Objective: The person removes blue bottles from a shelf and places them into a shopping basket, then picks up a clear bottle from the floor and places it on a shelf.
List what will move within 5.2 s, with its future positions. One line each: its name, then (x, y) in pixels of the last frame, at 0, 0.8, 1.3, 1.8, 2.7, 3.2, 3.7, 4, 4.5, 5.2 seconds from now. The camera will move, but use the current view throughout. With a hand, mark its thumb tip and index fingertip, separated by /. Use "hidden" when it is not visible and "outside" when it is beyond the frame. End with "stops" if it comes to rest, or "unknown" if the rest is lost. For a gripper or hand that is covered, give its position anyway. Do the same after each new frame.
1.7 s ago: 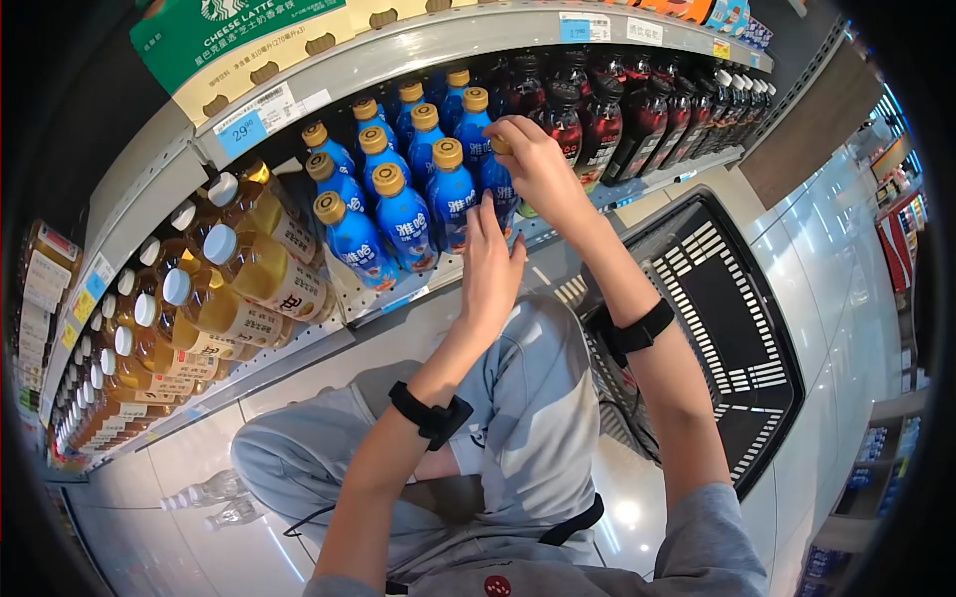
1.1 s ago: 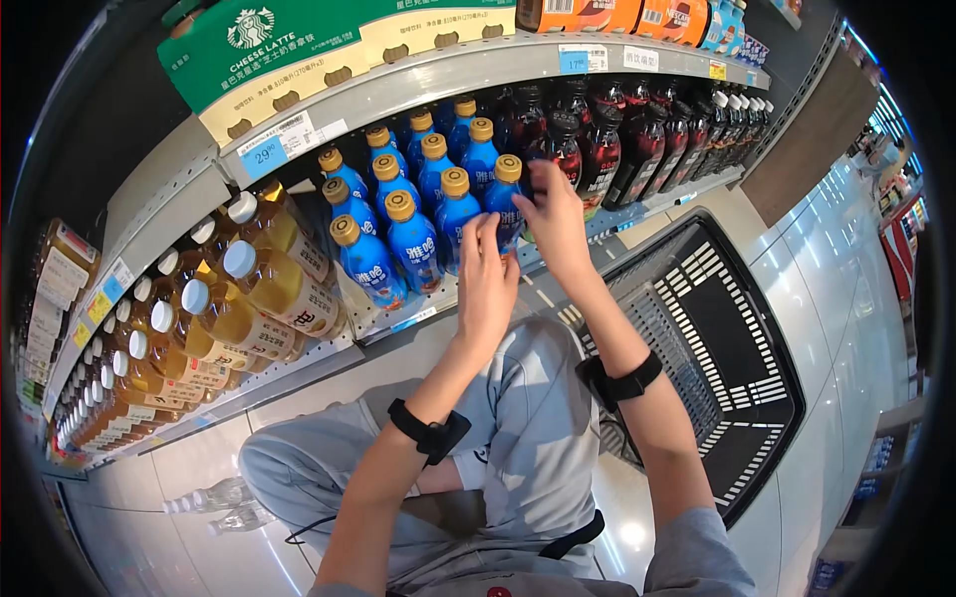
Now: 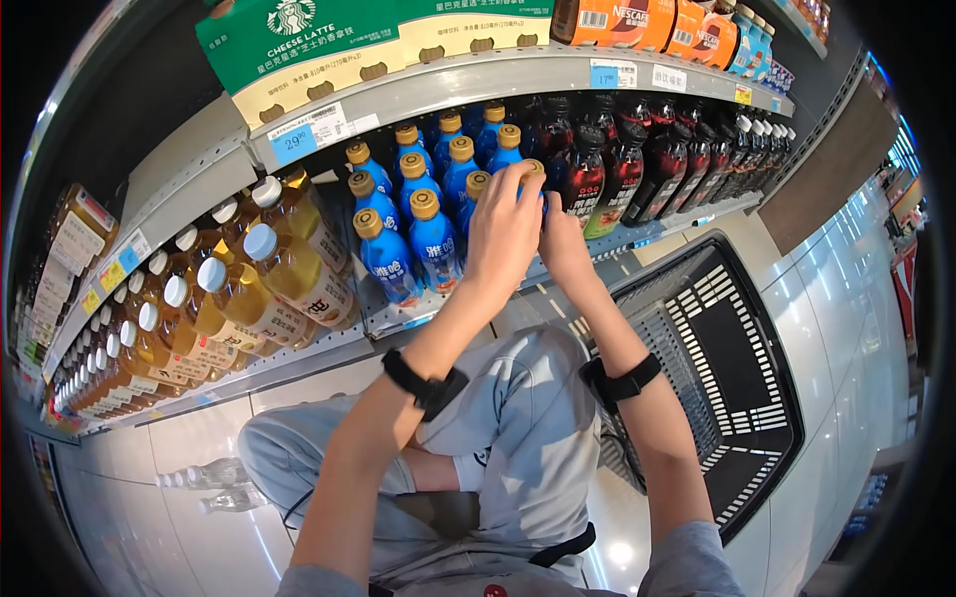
blue bottle with gold cap: (529, 191) (533, 225) stops
left hand: (537, 199)/(538, 179) (501, 379)/(498, 361) (491, 372)/(492, 357) (495, 380)/(495, 365) (662, 390)/(653, 389) (653, 370)/(646, 367) (467, 421)/(457, 401) (219, 484)/(200, 469) (226, 566)/(215, 560) (193, 544)/(189, 542)
right hand: (528, 221)/(547, 204) (511, 363)/(519, 350) (508, 367)/(517, 353) (515, 374)/(523, 360) (649, 402)/(652, 408) (640, 386)/(647, 391) (487, 424)/(499, 395) (232, 484)/(214, 463) (214, 554)/(202, 538) (184, 521)/(187, 513)

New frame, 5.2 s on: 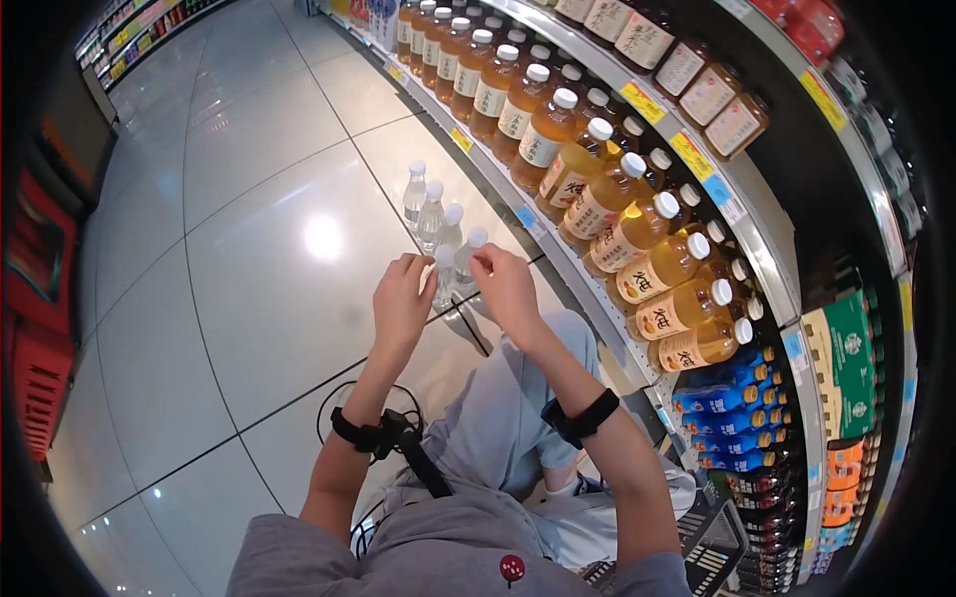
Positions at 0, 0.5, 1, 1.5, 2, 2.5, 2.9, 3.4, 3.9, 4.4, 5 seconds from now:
clear bottle with white cap: (444, 278) (437, 273) (475, 276) (682, 236) (821, 263) (819, 246) (816, 243) (818, 247) (820, 248) (826, 252) (828, 253)
left hand: (434, 273)/(429, 264) (445, 277)/(438, 257) (494, 268)/(486, 251) (710, 247)/(709, 213) (862, 273)/(856, 238) (814, 274)/(817, 234) (810, 279)/(804, 240) (806, 282)/(798, 251) (806, 283)/(804, 259) (797, 279)/(797, 251) (809, 287)/(797, 249)
right hand: (470, 262)/(476, 261) (441, 268)/(443, 246) (497, 255)/(494, 231) (707, 261)/(721, 233) (790, 291)/(818, 285) (804, 266)/(825, 265) (797, 269)/(816, 270) (793, 275)/(813, 272) stops

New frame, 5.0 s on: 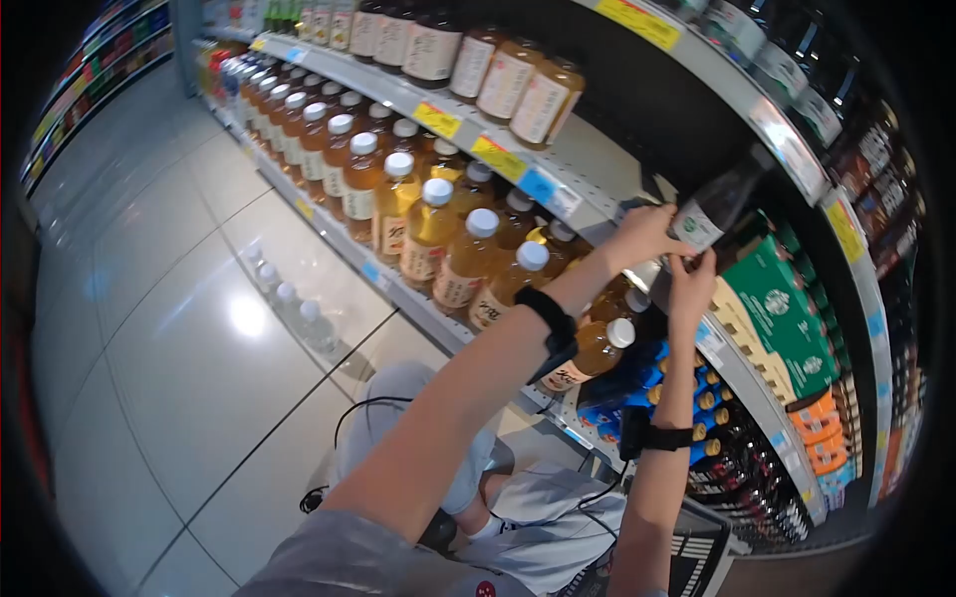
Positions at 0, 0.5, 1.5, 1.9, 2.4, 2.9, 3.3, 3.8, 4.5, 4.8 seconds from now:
clear bottle with white cap: (321, 331) (321, 331) (321, 331) (321, 331) (321, 331) (321, 331) (312, 328) (328, 311) (566, 186) (653, 174)
left hand: (693, 257)/(671, 216) (680, 251)/(674, 225) (684, 261)/(684, 236) (686, 261)/(684, 233) (624, 252)/(630, 213) (287, 323)/(285, 316) (306, 330)/(297, 314) (327, 324)/(313, 295) (568, 247)/(552, 160) (657, 218)/(644, 154)
right hand: (671, 250)/(693, 242) (671, 252)/(704, 246) (675, 268)/(710, 266) (675, 269)/(710, 267) (644, 257)/(674, 244) (306, 329)/(315, 317) (307, 323)/(307, 301) (315, 302)/(323, 277) (579, 243)/(605, 210) (673, 234)/(677, 216)

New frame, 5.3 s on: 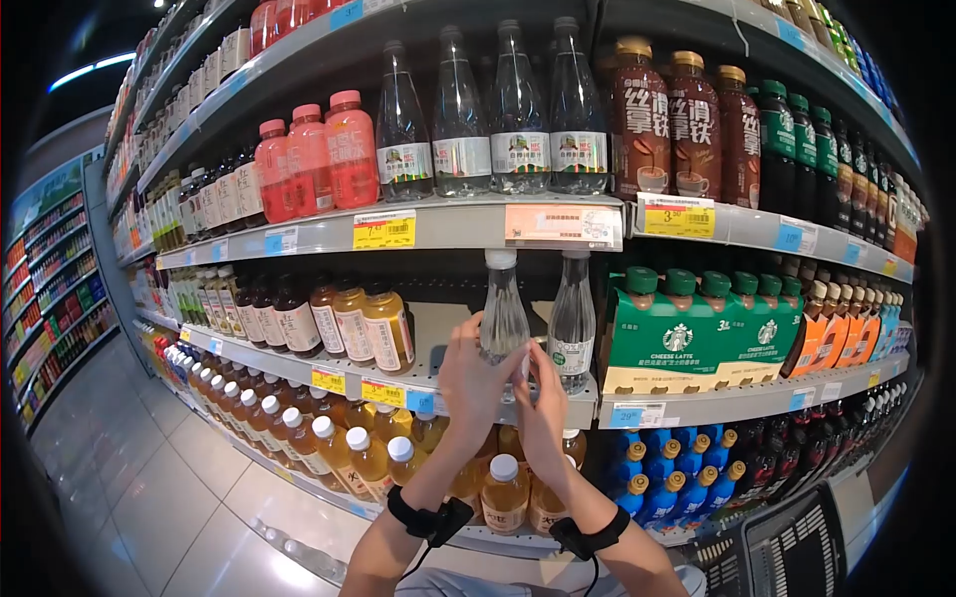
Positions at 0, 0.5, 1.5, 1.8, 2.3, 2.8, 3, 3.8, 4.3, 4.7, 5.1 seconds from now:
left hand: (515, 350)/(481, 317) (512, 373)/(481, 344) (524, 375)/(500, 338) (523, 374)/(500, 339) (527, 372)/(505, 339) outside unknown

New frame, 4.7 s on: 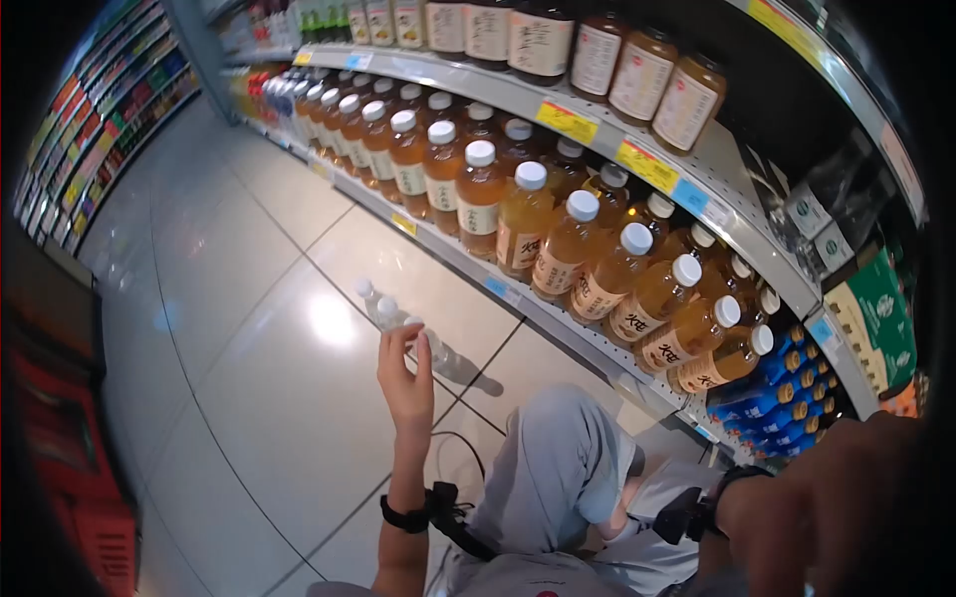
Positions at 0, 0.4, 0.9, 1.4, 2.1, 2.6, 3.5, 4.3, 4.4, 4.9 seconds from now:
clear bottle with white cap: (444, 358) (444, 358) (444, 358) (444, 358) (444, 358) (434, 348) (633, 270) (779, 163) (782, 161) (783, 156)
left hand: (422, 338)/(421, 330) (474, 348)/(472, 338) (493, 348)/(490, 338) unknown

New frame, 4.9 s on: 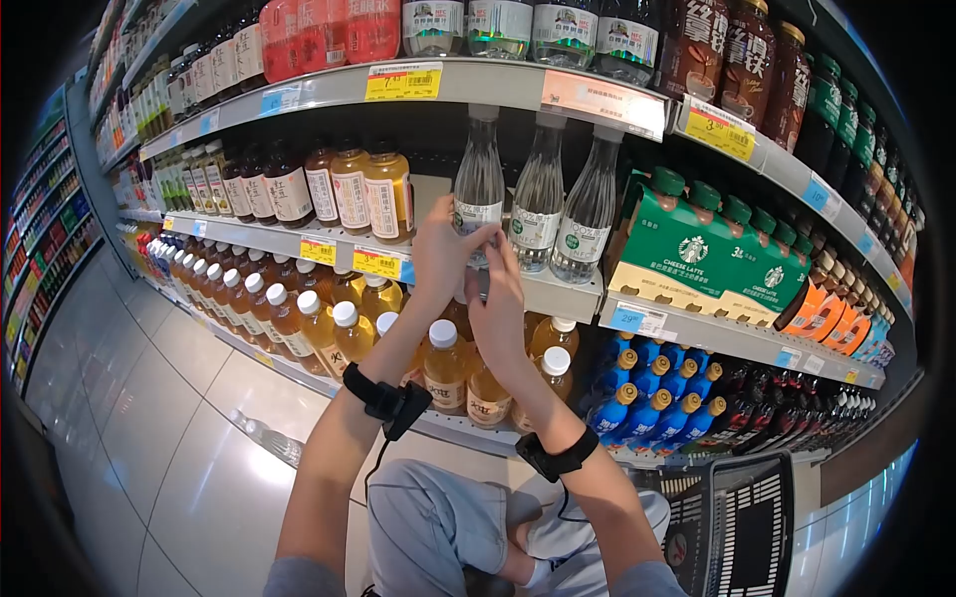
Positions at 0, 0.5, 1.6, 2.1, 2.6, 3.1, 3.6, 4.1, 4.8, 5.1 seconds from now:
clear bottle with white cap: (275, 443) (275, 443) (275, 443) (278, 445) (271, 410) (358, 338) (420, 250) (424, 198) (447, 179) (448, 179)
left hand: (494, 228)/(462, 208) (494, 236)/(467, 213) (299, 389)/(294, 384) (270, 436)/(256, 428) (264, 396)/(252, 396) (338, 313)/(330, 299) (444, 316)/(397, 275) (443, 237)/(401, 216) (440, 218)/(420, 200) (431, 219)/(415, 202)
right hand: (473, 275)/(488, 241) (468, 288)/(485, 247) (310, 406)/(309, 393) (300, 442)/(302, 434) (313, 430)/(319, 402) (362, 400)/(386, 352) (415, 332)/(445, 289) (431, 296)/(457, 258) (426, 280)/(438, 241) (430, 281)/(439, 245)

